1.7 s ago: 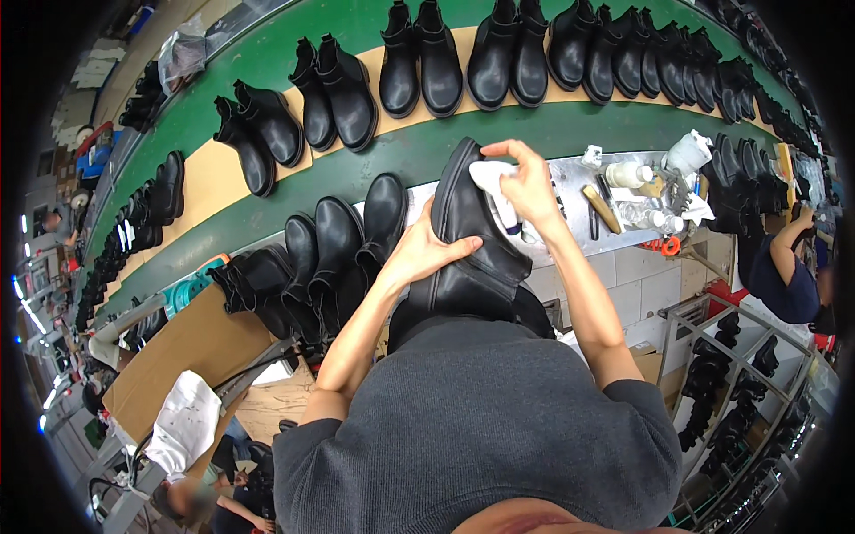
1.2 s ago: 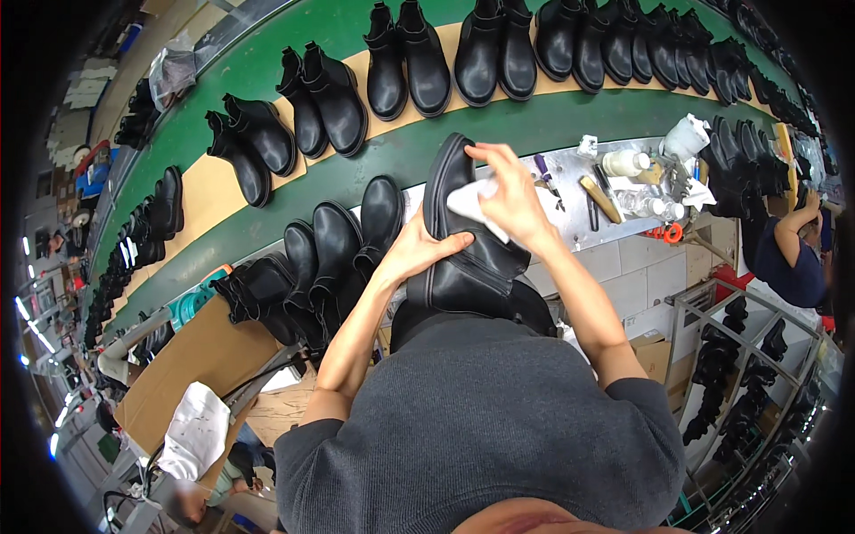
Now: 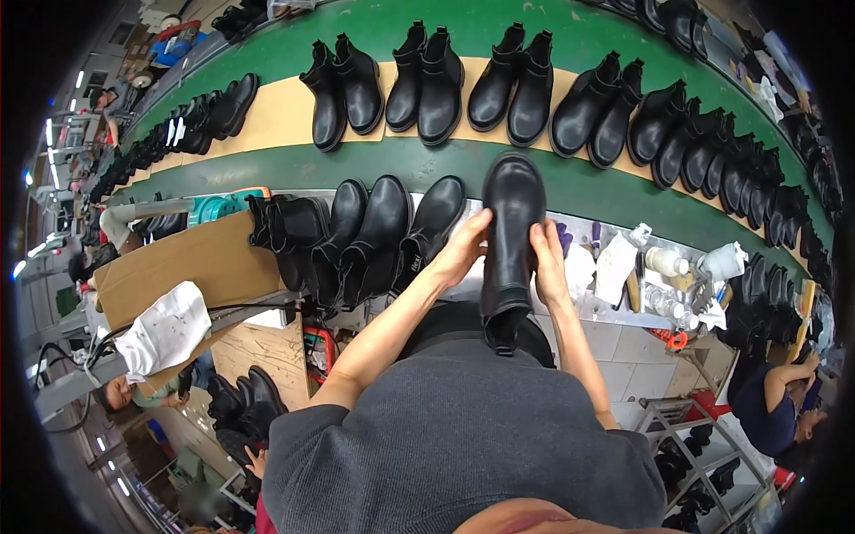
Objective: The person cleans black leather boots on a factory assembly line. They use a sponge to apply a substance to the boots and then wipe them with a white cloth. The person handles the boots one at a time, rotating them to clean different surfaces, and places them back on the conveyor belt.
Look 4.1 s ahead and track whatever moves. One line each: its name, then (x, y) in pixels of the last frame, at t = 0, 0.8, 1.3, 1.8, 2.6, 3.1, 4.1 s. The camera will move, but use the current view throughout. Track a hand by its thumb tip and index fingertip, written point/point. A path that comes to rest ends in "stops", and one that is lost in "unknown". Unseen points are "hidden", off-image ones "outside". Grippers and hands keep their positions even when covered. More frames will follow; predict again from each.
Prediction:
black leather zip boot: (510, 247) (483, 264) (434, 241) (432, 317) (440, 328) (435, 324) (462, 243)
white wiping cloth: (578, 271) (578, 271) (571, 266) (550, 273) stops
brown sponge block: hidden hidden (588, 254) (585, 249) (535, 291) (531, 291) (588, 271)
left hand: (490, 213)/(503, 204) (455, 161)/(464, 166) (450, 119)/(467, 149) (498, 232)/(493, 250) (524, 254)/(515, 273) (516, 250)/(513, 268) (452, 152)/(457, 149)
right hand: (536, 225)/(529, 211) (517, 225)/(537, 199) (569, 265)/(576, 251) (585, 252)/(593, 242) (521, 294)/(532, 274) (521, 299)/(531, 282) (467, 263)/(494, 202)

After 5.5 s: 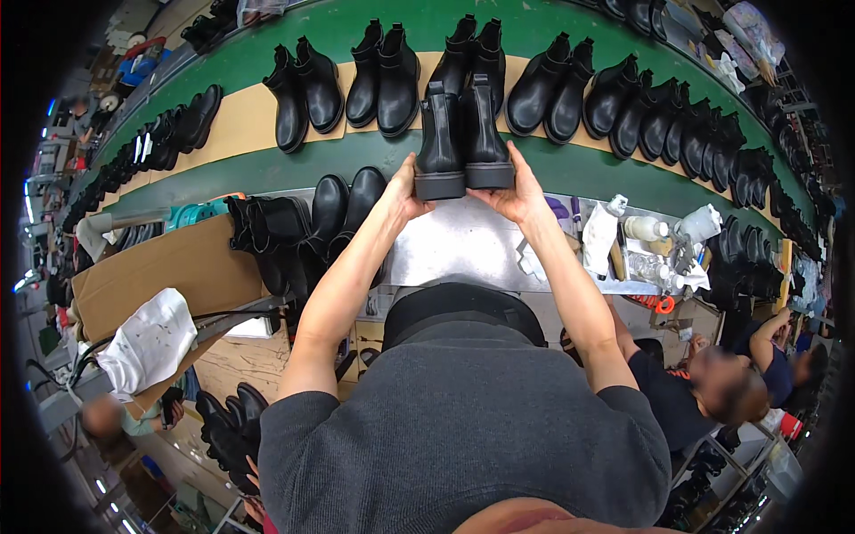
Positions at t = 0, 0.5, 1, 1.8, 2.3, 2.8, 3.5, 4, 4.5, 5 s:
black leather zip boot: (486, 138) (561, 178) (525, 242) (520, 235) (543, 204) (461, 210) (310, 67) (224, 115) (231, 102) (231, 102)
black leather zip boot: (440, 144) (398, 179) (417, 242) (421, 236) (405, 190) (421, 206) (255, 64) (203, 114) (212, 105) (212, 105)
black leather strap boot: (286, 101) (286, 101) (286, 101) (286, 101) (286, 101) (286, 101) (286, 101) (286, 101) (292, 112) (446, 138)
black leather strap boot: (319, 87) (319, 87) (319, 87) (319, 87) (319, 87) (319, 87) (319, 87) (319, 87) (314, 89) (386, 159)
left hand: (411, 154)/(439, 160) (410, 181)/(435, 169) (415, 225)/(422, 194) (427, 169)/(443, 177) (371, 129)/(430, 132) (426, 186)/(414, 191) (263, 117)/(250, 125) (208, 126)/(199, 132) (292, 69)/(288, 70) (426, 216)/(422, 210)
right hand: (510, 141)/(481, 151) (557, 176)/(524, 158) (553, 210)/(506, 210) (490, 189)/(484, 202) (552, 174)/(523, 177) (464, 194)/(473, 207) (497, 214)/(505, 193) (491, 273)/(495, 223) (484, 268)/(489, 218) (493, 130)/(490, 114)

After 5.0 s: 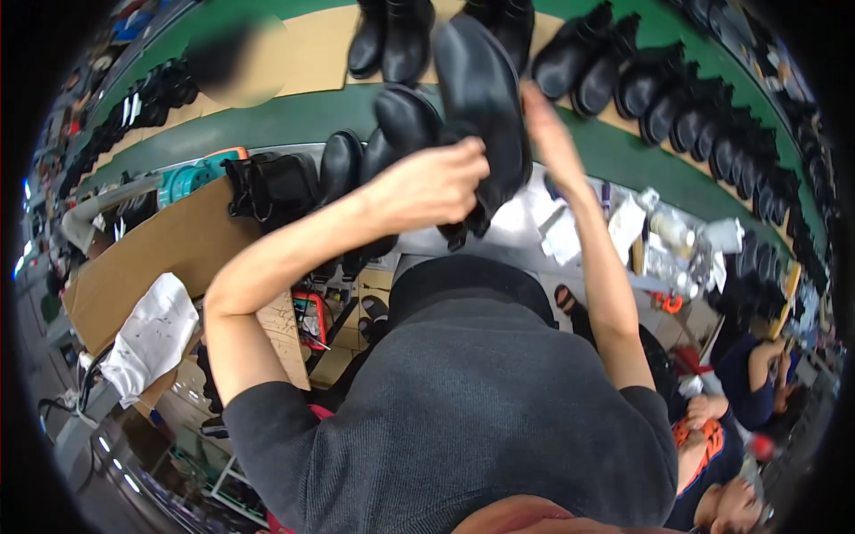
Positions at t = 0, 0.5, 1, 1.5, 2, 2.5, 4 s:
black leather strap boot: (481, 113) (496, 186) (522, 145) (505, 161) hidden (731, 75) hidden
black leather strap boot: (407, 129) (451, 194) (478, 179) (464, 189) hidden (736, 90) hidden
black leather Chelsea boot: (407, 36) (407, 36) (407, 36) (407, 36) (407, 36) (385, 48) (509, 188)
black leather Chelsea boot: (367, 36) (367, 36) (367, 36) (367, 36) (367, 36) (349, 38) (520, 145)
left hand: (450, 201)/(445, 194) (395, 183)/(431, 193) (432, 174)/(437, 161) (460, 197)/(462, 206) (368, 43)/(360, 39) (362, 22)/(345, 11) (433, 161)/(467, 169)
right hand: (534, 109)/(529, 86) (522, 178)/(523, 169) (542, 180)/(514, 180) (501, 228)/(517, 212) unknown

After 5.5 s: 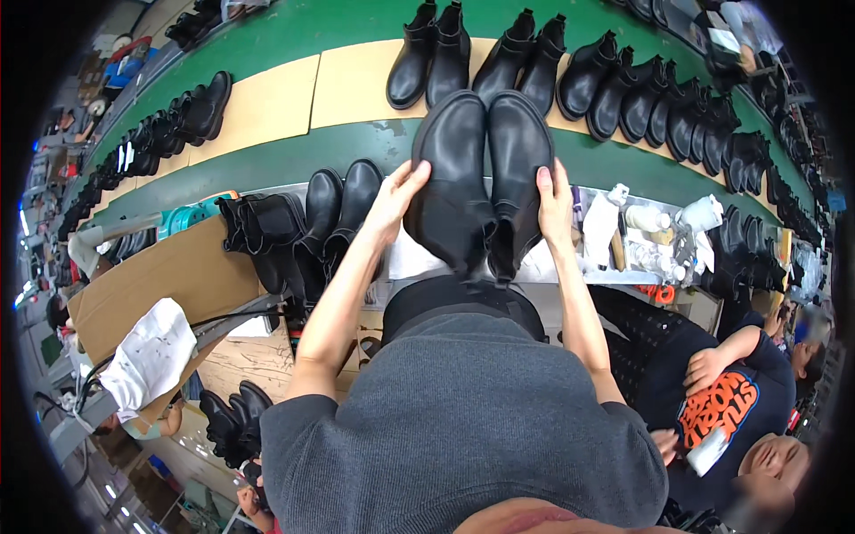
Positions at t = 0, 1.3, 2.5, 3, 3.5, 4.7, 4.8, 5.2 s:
black leather Chelsea boot: (450, 180) (408, 178) (444, 149) (448, 147) (441, 147) (446, 139) (446, 135) (458, 146)
black leather Chelsea boot: (517, 180) (488, 204) (488, 250) stops
white wiping cloth: (554, 242) (554, 242) (579, 243) (640, 286) (620, 278) (504, 210) stops
left hand: (428, 167)/(436, 161) (378, 197)/(422, 200) (444, 201)/(406, 158) (444, 193)/(407, 153) (439, 189)/(399, 153) (455, 215)/(469, 143) (454, 211)/(471, 138) (459, 203)/(455, 131)
right hand: (542, 170)/(555, 154) (503, 224)/(496, 211) (600, 264)/(597, 242) (659, 268)/(660, 258) (617, 278)/(645, 261) (495, 184)/(506, 156) (496, 183)/(505, 159) (504, 182)/(500, 148)

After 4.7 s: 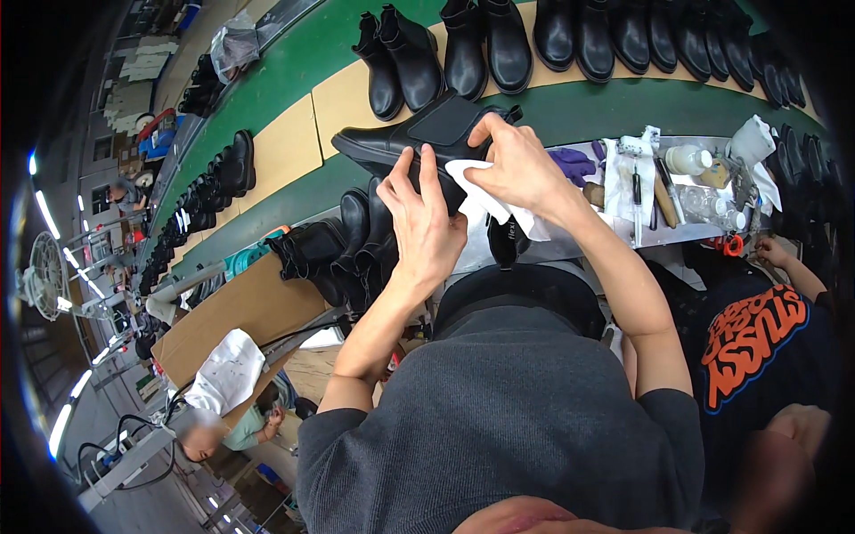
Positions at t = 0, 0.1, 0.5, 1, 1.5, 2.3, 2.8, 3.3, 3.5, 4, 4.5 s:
black leather Chelsea boot: (421, 143) (418, 139) (433, 146) (446, 160) (442, 160) (439, 157) (430, 165) (422, 187) (422, 193) (420, 175) (425, 177)
white wiping cloth: (492, 198) (495, 196) (492, 196) (488, 190) (483, 190) (471, 181) (469, 188) (455, 203) (451, 192) (460, 181) (467, 184)
left hand: (448, 214)/(427, 145) (445, 211)/(425, 141) (444, 203)/(410, 139) (452, 209)/(416, 151) (450, 210)/(414, 152) (446, 209)/(406, 151) (439, 208)/(404, 149) (423, 208)/(405, 164) (418, 205)/(406, 163) (427, 208)/(404, 156) (433, 212)/(409, 157)
right hand: (470, 175)/(481, 141) (469, 175)/(480, 144) (478, 171)/(466, 136) (471, 173)/(461, 142) (474, 173)/(457, 144) (469, 169)/(450, 138) (460, 182)/(442, 142) (457, 191)/(424, 152) (452, 178)/(430, 149) (461, 163)/(443, 144) (456, 170)/(450, 151)

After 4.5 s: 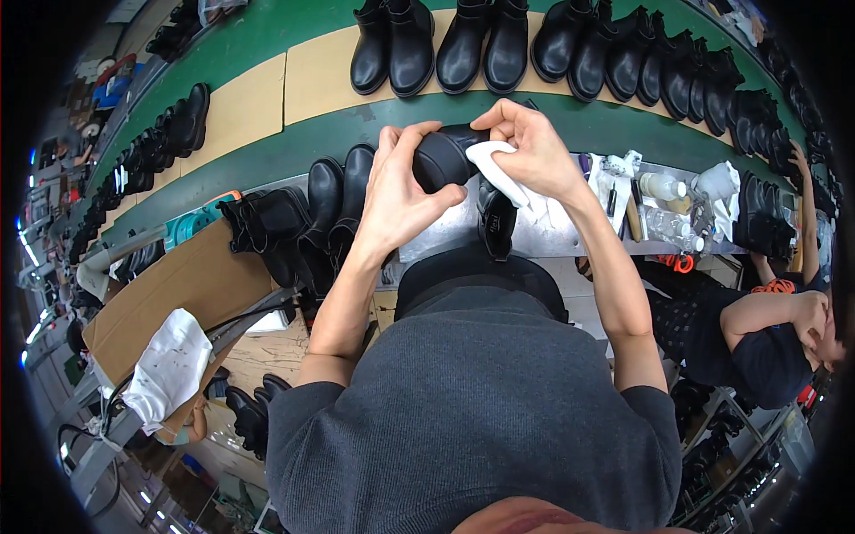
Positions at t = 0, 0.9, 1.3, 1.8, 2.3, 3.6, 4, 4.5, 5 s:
black leather Chelsea boot: (450, 154) (457, 150) (456, 148) (447, 141) (451, 141) (451, 153) (429, 165) (445, 80) (470, 54)
white wiping cloth: (496, 170) (498, 172) (504, 175) (481, 155) (536, 188) (648, 216) (620, 212) (636, 170) (525, 141)
plastic bottle of whitish liquid: (661, 187) (661, 187) (661, 187) (661, 187) (661, 187) (661, 187) (664, 191) (691, 207) (691, 207)
left hand: (451, 191)/(435, 128) (459, 193)/(439, 127) (453, 190)/(435, 125) (461, 185)/(426, 122) (438, 189)/(403, 135) (439, 197)/(405, 153) (408, 211)/(381, 174) (458, 142)/(386, 90) (489, 144)/(453, 69)
right hand: (485, 153)/(478, 133) (487, 154)/(479, 133) (495, 161)/(474, 129) (473, 126)/(469, 113) (547, 163)/(537, 147) (653, 203)/(659, 198) (628, 216)/(646, 190) (668, 160)/(643, 139) (517, 115)/(512, 99)

